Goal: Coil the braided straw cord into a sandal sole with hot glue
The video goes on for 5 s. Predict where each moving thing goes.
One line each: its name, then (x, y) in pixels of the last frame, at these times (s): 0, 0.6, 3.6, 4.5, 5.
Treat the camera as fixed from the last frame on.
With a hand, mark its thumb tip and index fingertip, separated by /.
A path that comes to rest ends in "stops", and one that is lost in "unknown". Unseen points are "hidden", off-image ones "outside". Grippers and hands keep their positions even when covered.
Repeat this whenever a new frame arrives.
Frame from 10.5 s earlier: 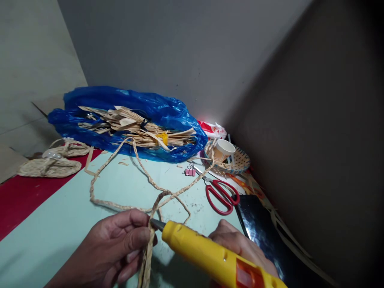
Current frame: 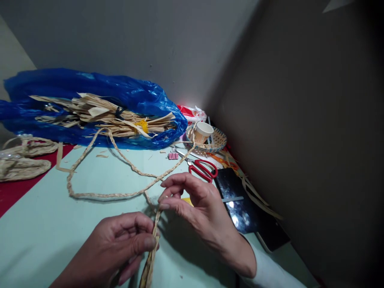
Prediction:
braided straw cord: (155, 232) (151, 240) (104, 199) (126, 213) (124, 207)
left hand: (168, 233)/(154, 245) (159, 229)/(154, 239) (114, 185)/(103, 181) unknown
right hand: (157, 201)/(162, 189) (158, 206)/(163, 201) (156, 200)/(157, 206) (125, 202)/(134, 209) (126, 208)/(126, 203)

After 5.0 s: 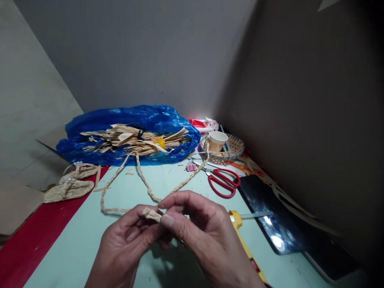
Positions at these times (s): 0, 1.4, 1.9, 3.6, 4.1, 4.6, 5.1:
braided straw cord: (156, 216) (148, 225) (155, 222) (155, 222) (158, 233) (160, 228) (167, 232)
left hand: (173, 220)/(164, 216) (176, 227)/(163, 223) (163, 221)/(164, 224) (145, 212)/(158, 220) unknown
right hand: (159, 215)/(157, 212) (158, 222)/(153, 224) (162, 221)/(158, 221) (176, 228)/(179, 232) (167, 237)/(169, 236) (171, 232)/(172, 240) (173, 236)/(175, 249)

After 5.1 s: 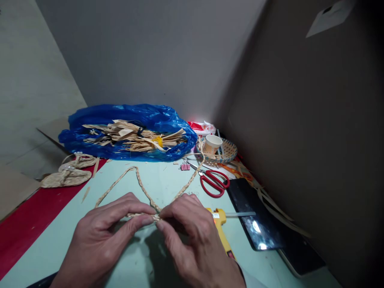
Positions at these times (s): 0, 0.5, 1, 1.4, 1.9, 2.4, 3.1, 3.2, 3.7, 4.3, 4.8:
braided straw cord: (154, 217) (153, 213) (156, 217) (150, 221) (155, 219) (160, 219) (161, 216) (162, 222) (164, 231) (173, 201) (162, 195)
left hand: (150, 213)/(155, 220) (145, 212)/(153, 193) (124, 226)/(138, 222) (137, 223)/(153, 220) (125, 227)/(143, 223) (132, 221)/(151, 225) (154, 225)/(161, 207) (154, 225)/(165, 223) (141, 234)/(163, 225) (163, 220)/(168, 213) (169, 197)/(171, 213)
right hand: (160, 221)/(160, 232) (164, 215)/(161, 223) (153, 230)/(158, 205) (151, 233)/(155, 220) (169, 240)/(167, 199) (174, 221)/(170, 208) (174, 214)/(172, 214) (170, 220)/(167, 218) (170, 230)/(164, 225) (184, 213)/(178, 213) (175, 222)/(173, 213)

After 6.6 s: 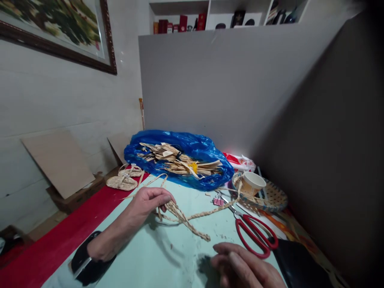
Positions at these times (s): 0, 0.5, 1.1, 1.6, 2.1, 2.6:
braided straw cord: (177, 213) (136, 208) (120, 197) (122, 196) (122, 195) (118, 185)
woven straw sandal: (122, 182) (122, 182) (122, 182) (124, 184) (121, 182) (119, 175)
left hand: (173, 197)/(173, 191) (128, 191)/(128, 201) (108, 186)/(109, 185) (111, 190)/(111, 186) (110, 186)/(110, 183) (104, 175)/(98, 172)

